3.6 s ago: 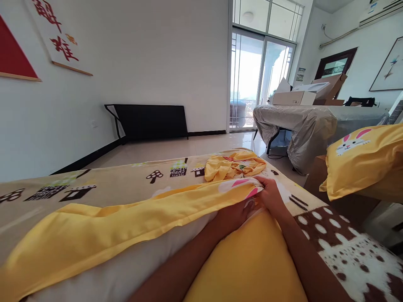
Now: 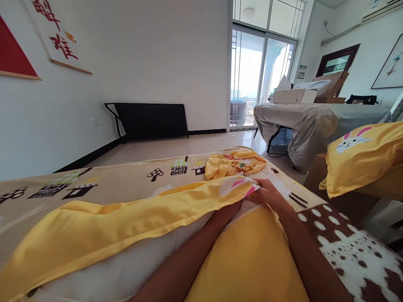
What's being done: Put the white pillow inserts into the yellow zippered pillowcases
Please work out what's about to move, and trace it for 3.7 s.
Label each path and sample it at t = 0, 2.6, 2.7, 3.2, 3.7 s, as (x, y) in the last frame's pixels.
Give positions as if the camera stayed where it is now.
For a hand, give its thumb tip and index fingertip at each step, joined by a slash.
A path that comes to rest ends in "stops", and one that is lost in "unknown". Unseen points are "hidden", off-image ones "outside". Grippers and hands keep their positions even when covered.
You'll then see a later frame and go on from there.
yellow rabbit-print pillowcase: (161, 222) hidden hidden outside (59, 249)
white pillow insert: (139, 262) hidden hidden hidden (52, 283)
right hand: (249, 192)/(241, 188) (171, 59)/(206, 99) (156, 29)/(197, 84) (211, 226)/(206, 218) (213, 230)/(207, 231)

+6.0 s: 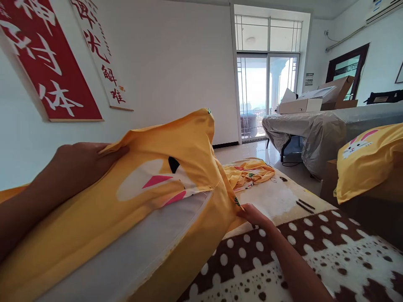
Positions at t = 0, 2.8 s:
left hand: (132, 150)/(125, 164) (225, 245)/(231, 228)
right hand: (239, 213)/(242, 218) (234, 230)/(226, 235)

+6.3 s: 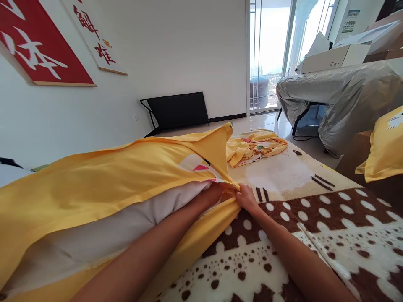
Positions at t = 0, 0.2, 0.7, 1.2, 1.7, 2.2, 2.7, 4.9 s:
yellow rabbit-print pillowcase: (123, 189) (123, 187) (119, 182) (120, 184) (123, 184) (123, 191) (123, 191) (146, 172)
white pillow insert: hidden hidden (118, 218) (120, 219) (122, 219) (123, 221) (124, 224) (176, 101)
right hand: (239, 193)/(234, 192) (237, 189)/(233, 189) (229, 189)/(229, 189) (233, 187)/(234, 186) (233, 187)/(235, 185) (229, 189)/(232, 188) (230, 193)/(232, 190) (198, 265)/(180, 257)

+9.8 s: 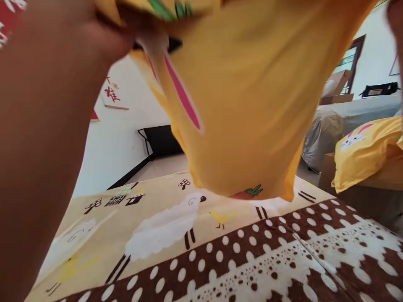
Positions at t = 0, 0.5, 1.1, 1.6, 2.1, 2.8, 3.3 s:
yellow rabbit-print pillowcase: hidden (254, 242) (272, 253) (255, 260) (265, 263) (259, 245) (236, 270)
white pillow insert: hidden hidden (262, 210) (262, 193) (269, 195) (263, 186) (244, 225)

